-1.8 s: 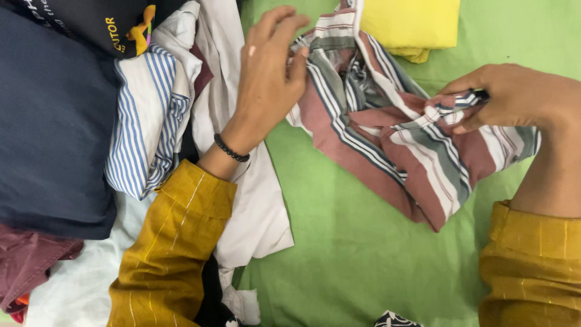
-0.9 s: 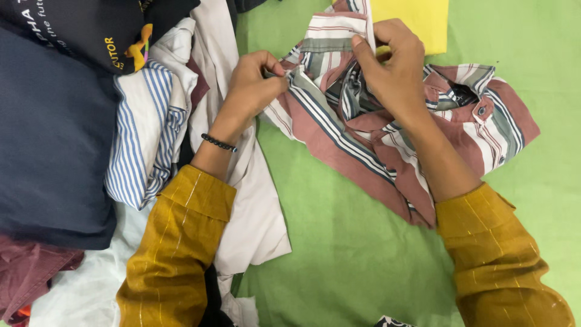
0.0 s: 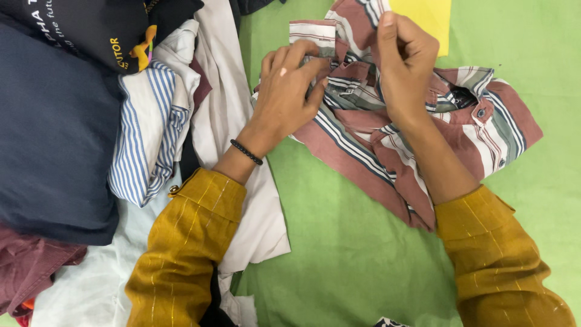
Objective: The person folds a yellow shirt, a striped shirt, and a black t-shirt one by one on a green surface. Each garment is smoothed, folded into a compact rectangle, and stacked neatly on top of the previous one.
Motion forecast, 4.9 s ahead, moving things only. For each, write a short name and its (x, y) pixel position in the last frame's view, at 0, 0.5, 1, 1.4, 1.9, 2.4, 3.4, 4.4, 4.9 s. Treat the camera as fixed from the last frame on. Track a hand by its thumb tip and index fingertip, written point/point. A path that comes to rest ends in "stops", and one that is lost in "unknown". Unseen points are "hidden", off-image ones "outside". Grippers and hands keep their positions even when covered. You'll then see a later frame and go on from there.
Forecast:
red, green and white striped shirt: (390, 136) (409, 121) (397, 128) (365, 118) (373, 111) (414, 147) (427, 145) (404, 153) (432, 137)
left hand: (321, 84)/(324, 71) (298, 40)/(279, 62) (309, 48)/(295, 37) (266, 41)/(239, 26) (405, 137)/(361, 133) (479, 264)/(523, 233) (313, 142)/(325, 94) (312, 72)/(285, 57) (334, 75)/(310, 62)
right hand: (387, 19)/(376, 44) (297, 124)/(303, 72) (346, 89)/(343, 72) (406, 81)/(409, 47) (439, 89)/(451, 61) (504, 107)/(504, 97) (375, 158)/(366, 119) (436, 151)/(452, 139) (499, 125)/(506, 106)

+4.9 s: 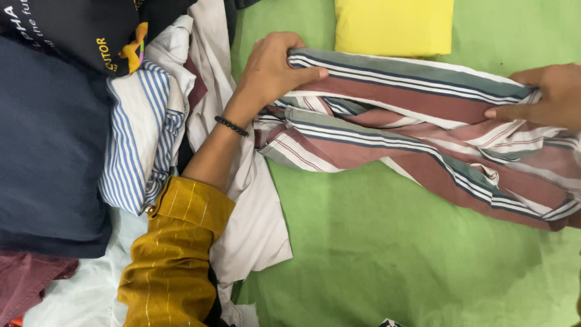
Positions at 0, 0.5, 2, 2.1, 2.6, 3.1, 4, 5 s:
red, green and white striped shirt: (427, 132) (433, 123) (420, 118) (419, 118) (420, 131) (420, 135) (437, 129) (431, 131)
left hand: (325, 71)/(301, 58) (287, 30)/(265, 32) (293, 130)/(304, 129) (296, 114)/(296, 115) (276, 143)/(270, 140) (289, 95)/(281, 73) (341, 107)/(331, 64) (341, 106)/(330, 64)
right hand: (493, 118)/(500, 98) (325, 131)/(329, 105) (370, 181)/(363, 145) (372, 183)/(370, 150) (366, 153)/(367, 152) (369, 112)/(379, 97) (354, 99)/(374, 58) (506, 167)/(515, 143)

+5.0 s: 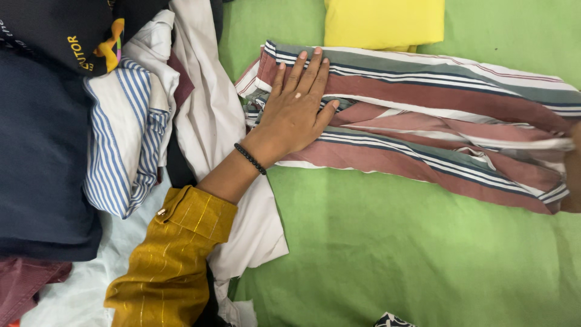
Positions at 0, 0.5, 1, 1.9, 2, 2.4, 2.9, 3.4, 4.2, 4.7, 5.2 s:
red, green and white striped shirt: (427, 125) (424, 127) (421, 124) (442, 130) (441, 128) (429, 126) (436, 125) (454, 131) (511, 147) (491, 136) (493, 135)
left hand: (335, 104)/(322, 61) (338, 106)/(326, 64) (332, 104)/(320, 60) (336, 110)/(328, 64) (334, 109)/(326, 64) (279, 59)/(261, 49) (283, 71)/(259, 66) (299, 47)/(293, 51) (439, 100)/(440, 88) (421, 143)/(427, 95) (410, 150)/(427, 108)
right hand: (504, 158)/(512, 134) (502, 152)/(501, 137) (520, 156)/(524, 136) (373, 118)/(387, 61) (347, 125)/(363, 73) (303, 172)/(317, 95) (285, 162)/(281, 107) (327, 133)/(323, 84) (462, 160)/(447, 143) (482, 150)/(504, 123) (406, 138)/(428, 93)

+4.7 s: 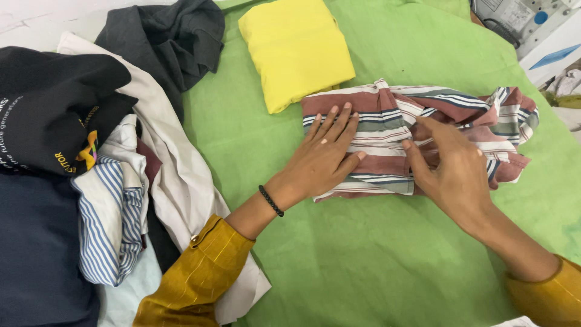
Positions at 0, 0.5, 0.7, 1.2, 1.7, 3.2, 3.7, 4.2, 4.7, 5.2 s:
red, green and white striped shirt: (413, 136) (417, 134) (416, 132) (416, 136) (419, 125) (370, 142) (352, 151) (307, 175) stops
left hand: (361, 155)/(354, 116) (360, 163)/(362, 126) (363, 160)/(362, 125) (405, 159)/(393, 114) (406, 162)/(394, 114) (319, 95)/(301, 128) (333, 103)/(330, 92) (288, 108)/(267, 105) (267, 148)/(262, 153) (267, 143)/(260, 143)
right hand: (410, 148)/(420, 124) (349, 155)/(356, 114) (358, 146)/(361, 109) (523, 121)/(560, 113) (480, 95)/(504, 61) (385, 132)/(397, 114) (397, 138)/(385, 143) (388, 151)/(383, 158) (339, 122)/(328, 128) (360, 147)/(341, 129)

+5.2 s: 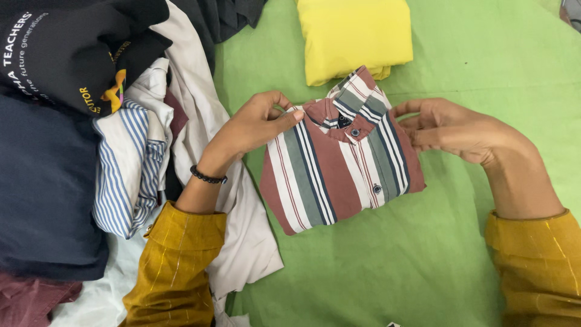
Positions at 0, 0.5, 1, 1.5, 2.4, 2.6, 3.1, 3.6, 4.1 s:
red, green and white striped shirt: (342, 156) (347, 150) (347, 154) (350, 137) (341, 142) (345, 142) (344, 136) (347, 134) (342, 136)
left hand: (302, 116)/(293, 114) (299, 108)/(291, 108) (283, 96)/(251, 107) (289, 111)/(290, 104) (315, 98)/(303, 88) (315, 100)/(304, 95) (303, 88)/(295, 85) (304, 93)/(299, 87) (300, 79)/(295, 65)
right hand: (404, 140)/(384, 116) (426, 131)/(416, 117) (389, 108)/(383, 98) (388, 117)/(385, 96) (388, 89)/(375, 75) (396, 83)/(377, 81) (426, 68)/(405, 68) (403, 88)/(396, 93) (394, 87)/(383, 92)

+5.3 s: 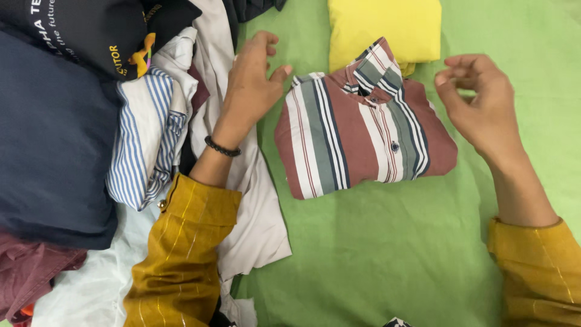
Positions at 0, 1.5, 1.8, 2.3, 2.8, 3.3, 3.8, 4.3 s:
red, green and white striped shirt: (361, 129) (361, 129) (366, 134) (356, 107) (378, 105) (391, 98) (402, 2) outside
left hand: (294, 66)/(280, 35) (326, 113)/(297, 78) (315, 127)/(287, 110) (309, 79)/(319, 82) (323, 81)/(337, 85) (331, 80)/(339, 85) outside outside
right hand: (436, 76)/(441, 67) (407, 92)/(437, 72) (410, 117)/(407, 113) (415, 112)/(401, 91) (425, 96)/(419, 64) (439, 84)/(428, 59) outside outside

